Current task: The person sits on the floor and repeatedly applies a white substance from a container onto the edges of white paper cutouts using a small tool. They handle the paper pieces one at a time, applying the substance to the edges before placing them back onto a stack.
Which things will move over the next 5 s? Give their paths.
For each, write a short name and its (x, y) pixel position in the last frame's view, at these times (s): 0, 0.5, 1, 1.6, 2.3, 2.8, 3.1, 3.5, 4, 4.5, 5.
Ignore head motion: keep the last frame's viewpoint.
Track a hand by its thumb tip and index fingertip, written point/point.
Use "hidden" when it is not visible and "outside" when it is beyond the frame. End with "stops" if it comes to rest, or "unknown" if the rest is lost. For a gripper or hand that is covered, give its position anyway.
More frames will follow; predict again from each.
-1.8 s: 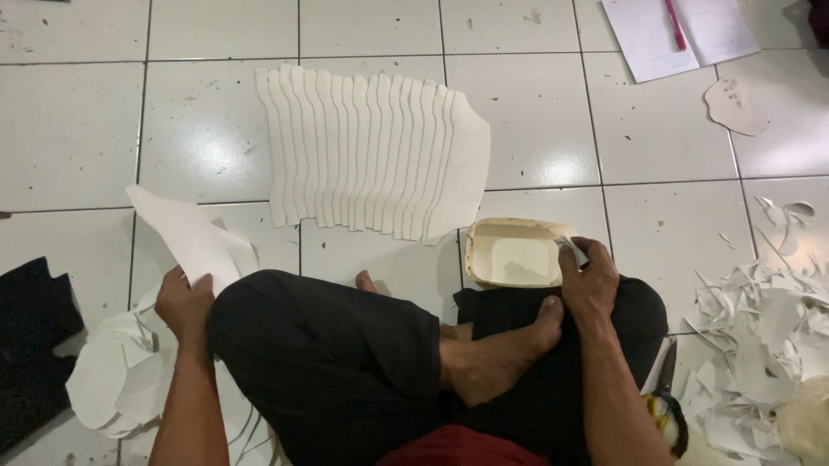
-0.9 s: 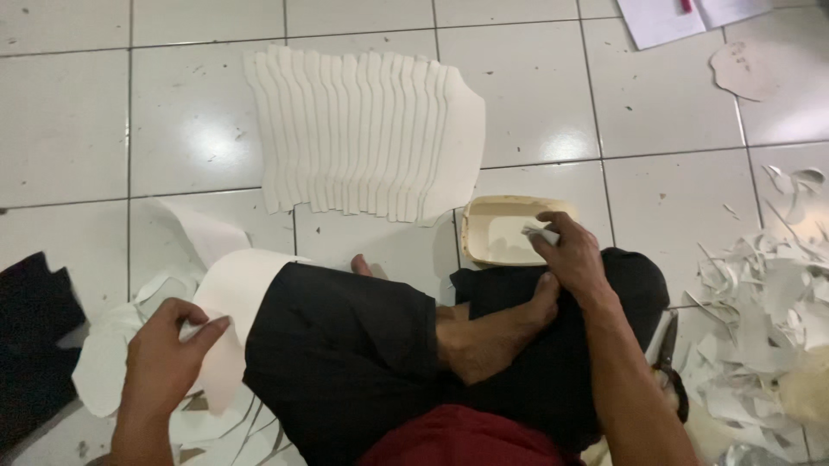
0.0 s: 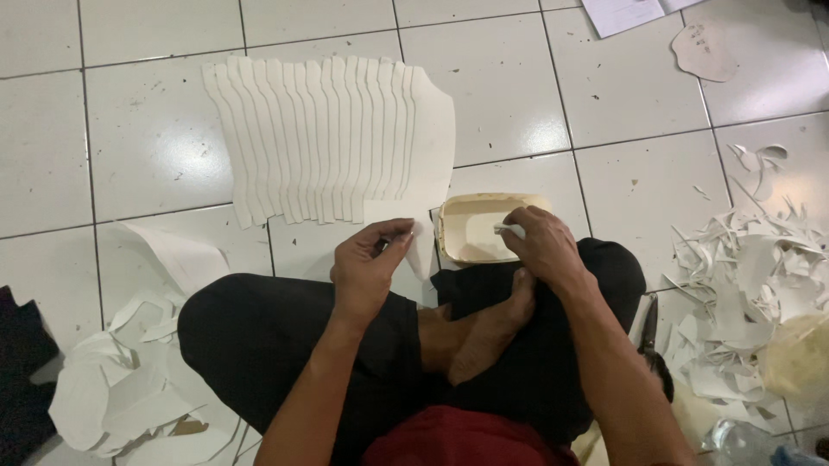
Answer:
small white folded applicator: (509, 230) (518, 228) (500, 244) (494, 244) (493, 238) (493, 239) (484, 249) (492, 240) (491, 241) (500, 221) (493, 231)
white curved paper cutout: (402, 230) (443, 200) (453, 201) (453, 201) (446, 206) (449, 205) (449, 209) (453, 203) (453, 203) (442, 207) (441, 210)
left hand: (409, 239)/(407, 224) (458, 220)/(456, 191) (466, 229)/(468, 198) (468, 230)/(469, 199) (452, 230)/(455, 194) (459, 236)/(464, 196) (461, 241)/(463, 201) (455, 249)/(465, 208) (456, 252)/(463, 206) (444, 241)/(450, 201) (440, 242)/(443, 199)
right hand: (502, 234)/(506, 223) (514, 229)/(516, 213) (491, 242)/(493, 230) (484, 243)/(485, 233) (498, 242)/(492, 236) (484, 238)/(484, 226) (476, 250)/(477, 239) (481, 239)/(482, 230) (484, 241)/(483, 233) (492, 226)/(495, 215) (491, 235)/(490, 226)

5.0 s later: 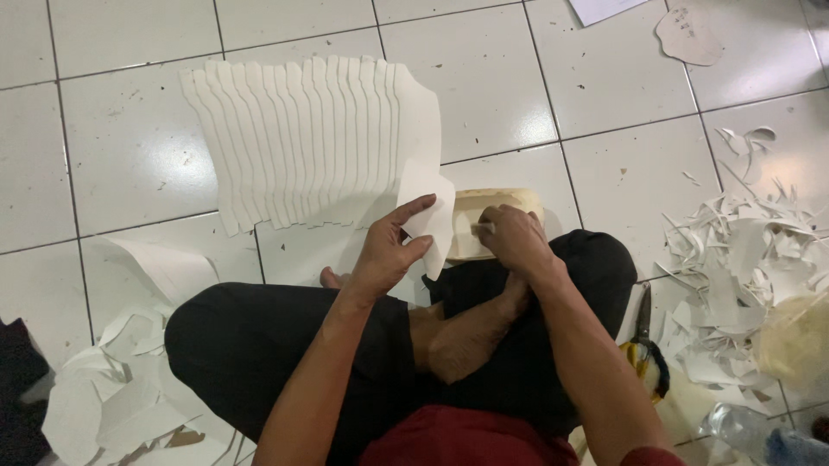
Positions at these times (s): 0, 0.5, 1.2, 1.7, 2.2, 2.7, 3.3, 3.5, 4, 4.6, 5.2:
small white folded applicator: (482, 228) (477, 233) (477, 232) (476, 230) (481, 227) (488, 224) (482, 232) (471, 240) (457, 241) (476, 237) (474, 242)
white curved paper cutout: (426, 211) (432, 212) (400, 232) (378, 226) (391, 205) (413, 229) (417, 251) stops
left hand: (427, 243)/(427, 200) (433, 242)/(436, 199) (381, 234)/(385, 209) (378, 250)/(369, 195) (398, 225)/(396, 205) (423, 219)/(422, 194) (430, 233)/(437, 206) (430, 237)/(440, 202) (429, 240)/(435, 202) (434, 233)/(432, 206) (434, 232)/(437, 207)
right hand: (480, 232)/(479, 223) (472, 235)/(471, 223) (479, 237)/(479, 230) (476, 234)/(476, 226) (474, 235)/(475, 222) (482, 227)/(484, 214) (477, 234)/(477, 221) (466, 244)/(467, 231) (452, 241)/(451, 232) (482, 235)/(475, 232) (466, 243)/(466, 226)

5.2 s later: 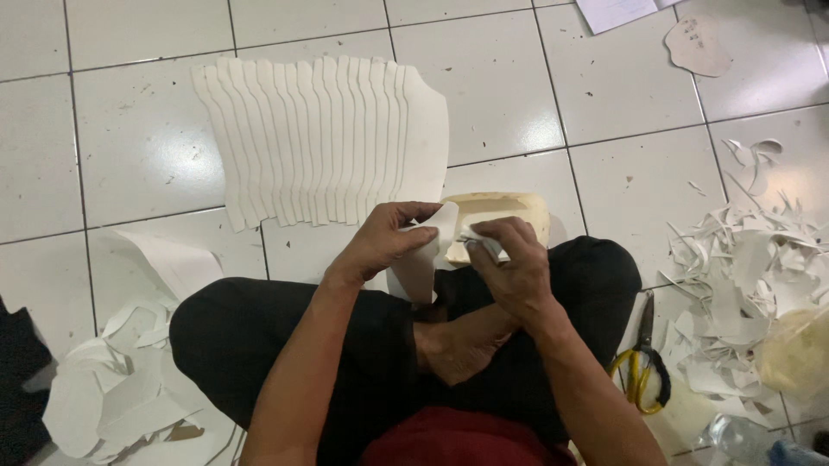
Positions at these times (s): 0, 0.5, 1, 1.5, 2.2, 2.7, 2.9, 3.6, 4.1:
small white folded applicator: (479, 242) (464, 247) (475, 230) (481, 225) (464, 254) (458, 244) (495, 212) (531, 214) (527, 212)
white curved paper cutout: (420, 255) (419, 262) (422, 263) (423, 263) (418, 259) (416, 263) (412, 262) (445, 38) (439, 129)
left hand: (440, 231)/(443, 207) (439, 239)/(447, 220) (439, 242)/(447, 219) (438, 244)/(447, 222) (437, 231)/(438, 208) (435, 239)/(443, 215) (420, 244)/(426, 220) (439, 31)/(426, 23) (414, 193)/(401, 186)
right hand: (471, 243)/(472, 227) (457, 246)/(456, 237) (468, 229)/(470, 217) (474, 222)/(476, 212) (457, 255)/(457, 243) (451, 241)/(448, 232) (489, 212)/(493, 204) (527, 215)/(532, 208) (522, 215)/(528, 208)

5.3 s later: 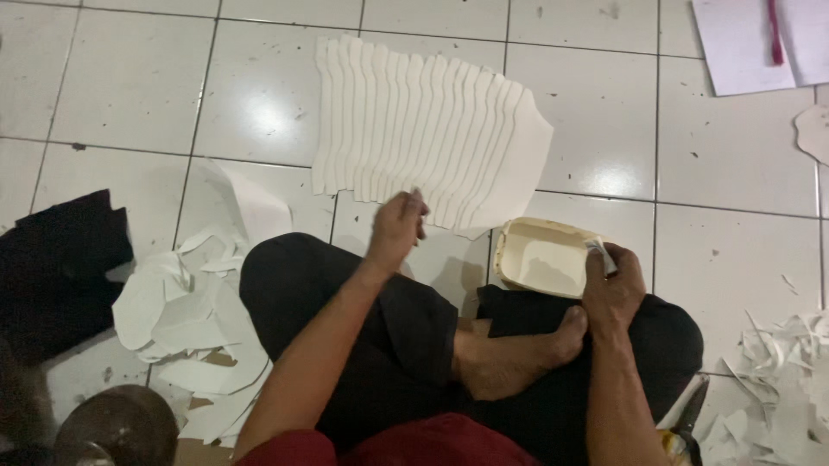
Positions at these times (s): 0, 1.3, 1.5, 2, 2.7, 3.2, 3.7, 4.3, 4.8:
small white folded applicator: (602, 254) (572, 264) (561, 263) (570, 256) (593, 267) (572, 273) (557, 278) (551, 264) (579, 257)
white curved paper cutout: (253, 207) (308, 245) (296, 246) (376, 240) (533, 222) (535, 225) (527, 226) (518, 227) (520, 224)
left hand: (414, 195)/(426, 213) (276, 268)/(260, 258) (270, 283)/(248, 288) (382, 257)/(362, 217) (535, 236)/(539, 200) (539, 248)/(542, 205) (533, 247)/(529, 205) (520, 244)/(526, 206) (521, 244)/(533, 206)
right hand: (596, 252)/(605, 246) (566, 264)/(569, 255) (561, 265)/(562, 261) (567, 256)/(570, 250) (585, 263)/(594, 249) (561, 266)/(569, 258) (550, 276)/(553, 265) (557, 270)/(551, 261) (569, 259)/(575, 245)

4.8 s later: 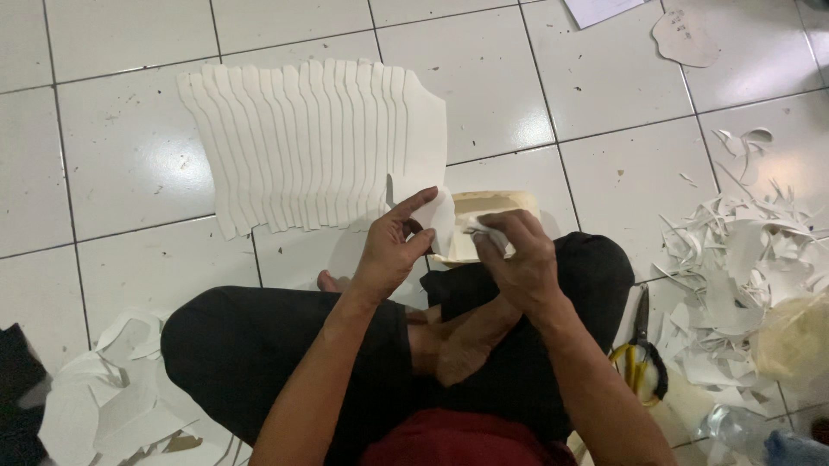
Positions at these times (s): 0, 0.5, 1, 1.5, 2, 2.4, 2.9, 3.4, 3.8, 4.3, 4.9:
small white folded applicator: (486, 230) (461, 255) (480, 233) (463, 261) (469, 255) (471, 250) (431, 261) (467, 231) (466, 238) (475, 232) (481, 234)
white curved paper cutout: (427, 212) (432, 215) (437, 220) (432, 219) (435, 221) (420, 234) (400, 249) (358, 215) (369, 247) (397, 255) (422, 258)
left hand: (431, 233)/(431, 193) (435, 241)/(436, 199) (438, 249)/(441, 204) (433, 246)/(432, 205) (436, 249)/(438, 203) (424, 254)/(425, 218) (350, 255)/(365, 225) (352, 221)/(344, 180) (370, 230)/(371, 213) (413, 220)/(408, 203) (440, 228)/(451, 197)
right hand: (477, 234)/(478, 219) (455, 255)/(454, 244) (473, 230)/(474, 220) (456, 266)/(456, 256) (460, 254)/(459, 243) (477, 254)/(469, 247) (426, 268)/(422, 257) (458, 238)/(463, 223) (468, 245)/(467, 238) (468, 233)/(470, 226) (475, 238)/(476, 223)

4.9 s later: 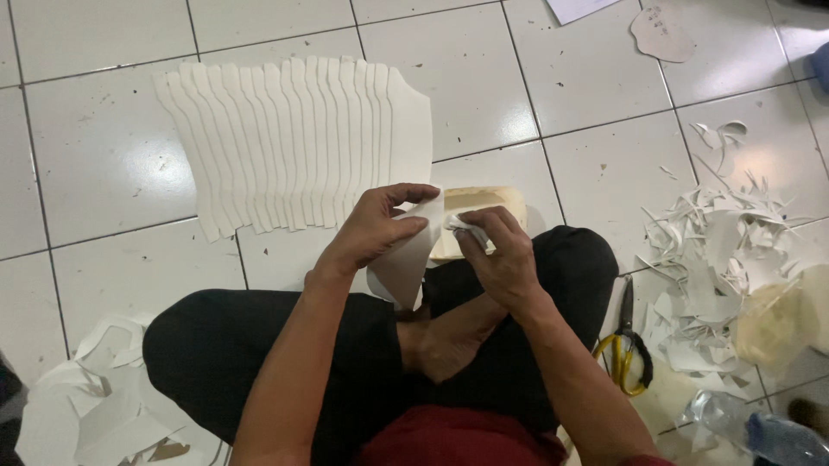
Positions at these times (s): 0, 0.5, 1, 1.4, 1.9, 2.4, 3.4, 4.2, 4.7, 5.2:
small white folded applicator: (465, 228) (455, 233) (468, 214) (460, 235) (457, 229) (448, 239) (461, 213) (449, 239) (496, 203) (521, 196)
white curved paper cutout: (407, 254) (401, 259) (397, 261) (398, 263) (401, 266) (400, 267) (400, 269) (399, 266) (375, 253) (386, 34)
left hand: (424, 222)/(434, 192) (421, 230)/(431, 198) (415, 235)/(423, 195) (415, 219)/(419, 206) (426, 226)/(435, 212) (423, 229)/(435, 214) (420, 236)/(433, 214) (416, 231)/(425, 213) (377, 245)/(381, 214) (379, 16)/(367, 0)
right hand: (459, 232)/(460, 217) (447, 232)/(445, 222) (459, 216)/(461, 204) (467, 237)/(461, 233) (450, 230)/(446, 220) (442, 238)/(440, 228) (454, 213)/(459, 202) (441, 239)/(437, 229) (489, 203)/(491, 195) (519, 197)/(520, 191)

